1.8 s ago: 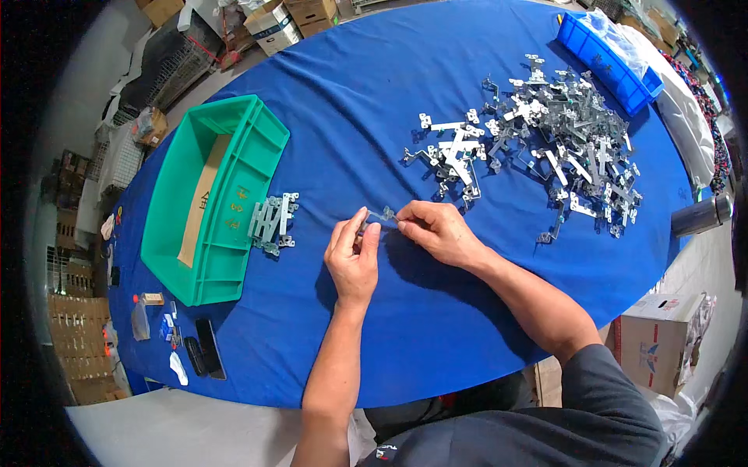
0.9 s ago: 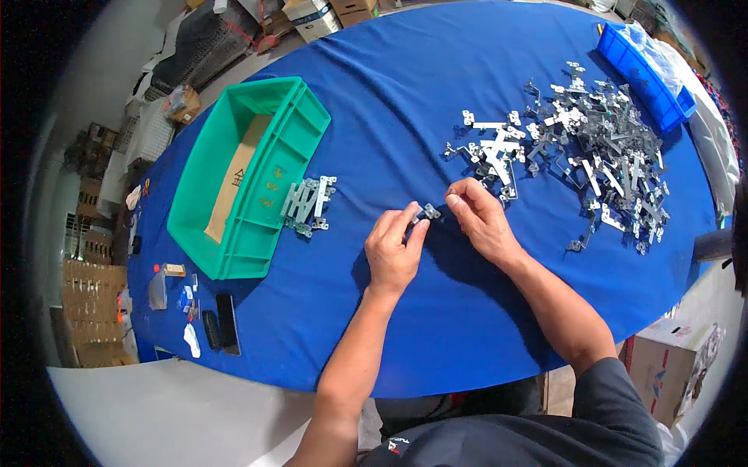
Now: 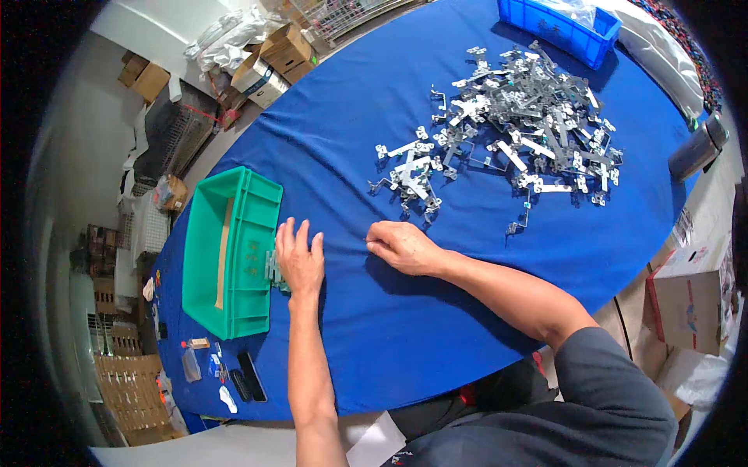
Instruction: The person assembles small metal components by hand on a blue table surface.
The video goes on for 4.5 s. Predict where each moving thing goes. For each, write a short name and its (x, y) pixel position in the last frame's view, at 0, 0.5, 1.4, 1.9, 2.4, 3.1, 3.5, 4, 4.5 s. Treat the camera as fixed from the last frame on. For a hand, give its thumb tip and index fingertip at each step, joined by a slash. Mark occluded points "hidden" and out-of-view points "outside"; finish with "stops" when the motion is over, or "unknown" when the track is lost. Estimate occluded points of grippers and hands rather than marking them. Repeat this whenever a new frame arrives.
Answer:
bent metal bracket: (385, 183) (383, 174) (381, 158) (360, 162) (339, 249) (365, 245) (371, 250) (367, 248) (361, 250)
small thin metal pin tool: hidden hidden hidden hidden hidden (380, 239) (389, 253) (382, 252) (377, 252)
left hand: (318, 236)/(303, 221) (404, 166)/(393, 160) (381, 162)/(381, 159) (359, 168)/(358, 160) (330, 250)/(331, 234) (361, 244)/(364, 233) (368, 253)/(367, 241) (364, 251)/(364, 240) (356, 254)/(358, 243)
right hand: (370, 245)/(373, 242) (371, 250)/(366, 241) (368, 250)/(371, 246) (367, 249)/(372, 246) (372, 243)/(378, 240) (385, 237)/(389, 237) (397, 251)/(400, 249) (392, 253)/(395, 249) (386, 255)/(389, 250)

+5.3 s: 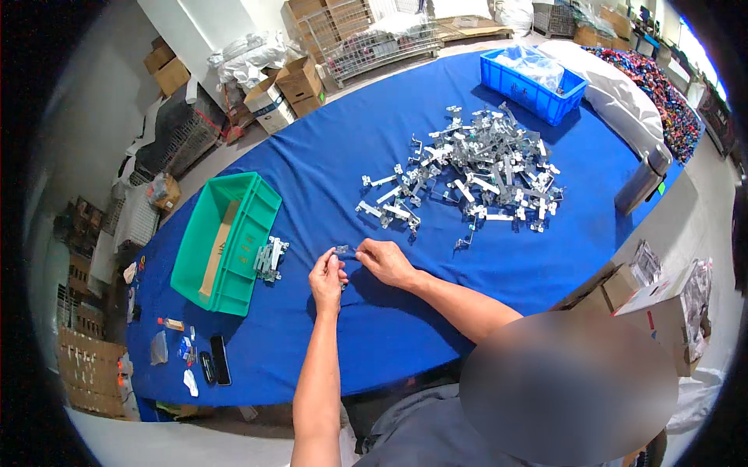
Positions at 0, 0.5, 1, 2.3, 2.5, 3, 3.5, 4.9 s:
bent metal bracket: (338, 252) (337, 252) (338, 255) (355, 264) stops
small thin metal pin tool: (353, 251) (353, 250) (354, 250) (366, 262) stops
left hand: (335, 254)/(336, 247) (332, 256)/(334, 248) (335, 257)/(336, 249) (348, 267)/(348, 256) (351, 266)/(349, 255) (360, 270)/(356, 261) (352, 268)/(347, 260) (352, 266)/(348, 259)
right hand: (358, 253)/(361, 251) (357, 254)/(360, 251) (361, 252)/(363, 251) (369, 263)/(373, 262) stops

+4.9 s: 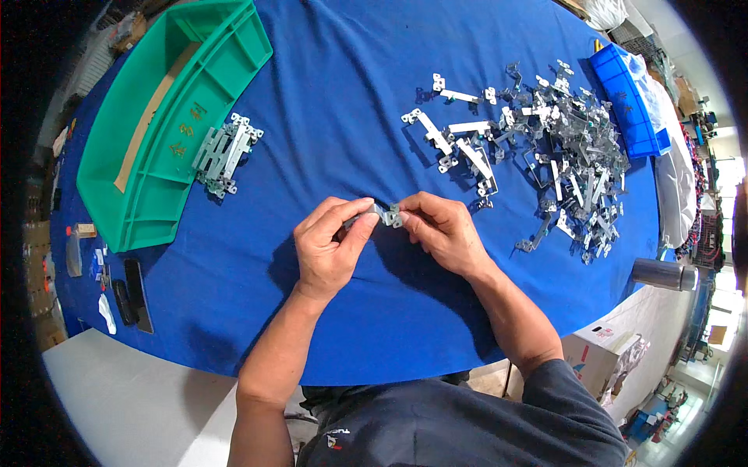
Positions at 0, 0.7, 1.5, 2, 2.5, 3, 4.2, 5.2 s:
bent metal bracket: (380, 214) (387, 218) (384, 214) (383, 214) (384, 214) (390, 221) (397, 218) (384, 211)
small thin metal pin tool: (397, 210) (395, 211) (397, 204) (408, 198) (397, 205) (413, 191) hidden (399, 206)
left hand: (371, 213)/(368, 200) (384, 220)/(381, 207) (376, 215)/(374, 202) (373, 217)/(374, 204) (375, 214)/(374, 201) (382, 222)/(382, 209) (383, 217)/(383, 205) (375, 212)/(373, 199)
right hand: (400, 215)/(397, 212) (405, 210)/(394, 212) (403, 211)/(393, 204) (411, 201)/(402, 202) (402, 212)/(392, 203) (408, 202)/(399, 204) (408, 210)/(396, 210) (402, 212)/(394, 208)

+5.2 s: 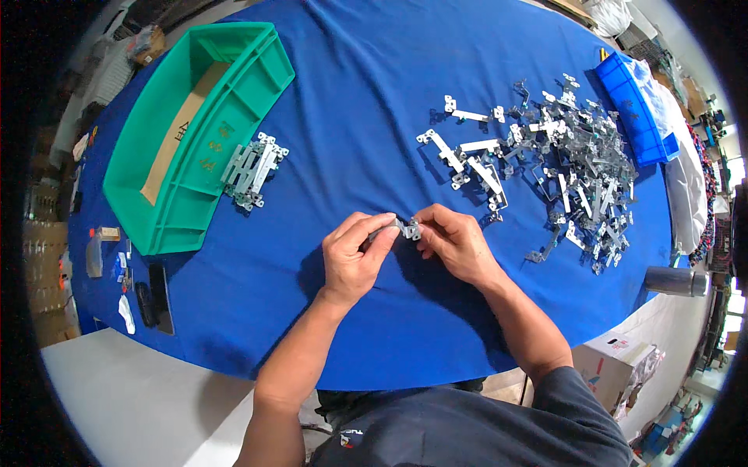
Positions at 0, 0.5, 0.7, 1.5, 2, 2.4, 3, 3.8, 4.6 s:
bent metal bracket: (401, 226) (407, 234) (402, 225) (395, 217) (398, 222) (388, 214) (391, 215) stops
small thin metal pin tool: (415, 222) (415, 225) (425, 210) (409, 224) stops
left hand: (393, 227)/(391, 215) (400, 235)/(401, 222) (388, 225)/(390, 214) (384, 219)/(383, 206) (389, 226)/(392, 211) (373, 219)/(376, 204) (377, 218)/(379, 204) (378, 219)/(381, 205) (383, 221)/(385, 207)
right hand: (418, 227)/(411, 223) (420, 222)/(414, 227) (430, 212)/(418, 217) (412, 233)/(414, 228) stops

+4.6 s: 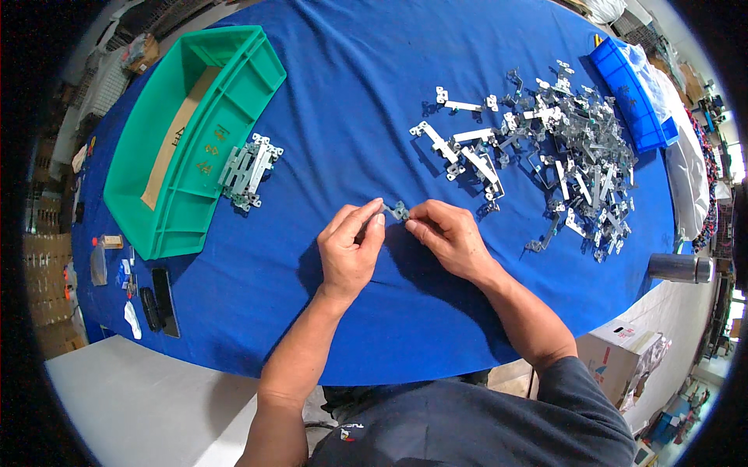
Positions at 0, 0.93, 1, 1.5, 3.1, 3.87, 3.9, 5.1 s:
right hand: (410, 224)/(414, 220) (423, 205)/(418, 206) (415, 215)/(412, 215) (409, 223)/(409, 219) (414, 214)/(411, 214) (409, 226)/(409, 220) stops

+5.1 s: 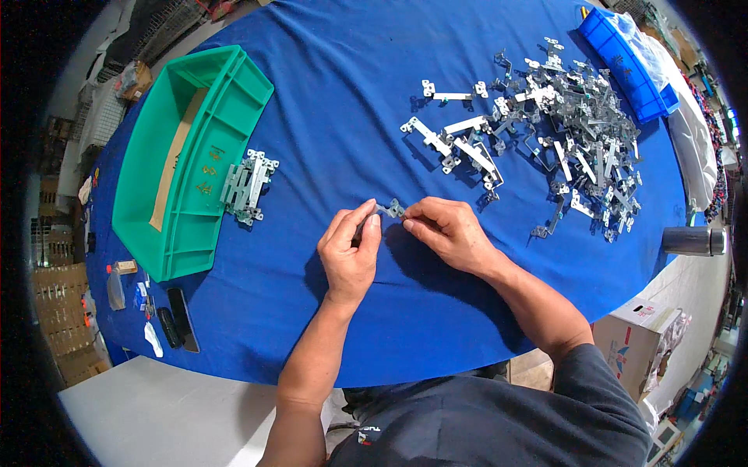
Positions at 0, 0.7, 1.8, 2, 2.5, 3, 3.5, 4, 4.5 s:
bent metal bracket: (386, 209) (397, 215) (388, 212) (393, 214) (373, 213) (375, 212) (362, 217) (376, 213) (376, 216)
left hand: (373, 216)/(373, 200) (386, 221)/(387, 207) (377, 217)/(377, 202) (383, 219)/(383, 204) (369, 220)/(366, 200) (356, 217)/(365, 188) (351, 210)/(361, 197) (363, 211)/(370, 199) (364, 212)/(370, 200)
right hand: (409, 222)/(408, 217) (414, 205)/(415, 196) (408, 223)/(407, 212) (408, 223)/(407, 214) (405, 225)/(405, 216) (411, 227)/(414, 226) (406, 229)/(402, 222) stops

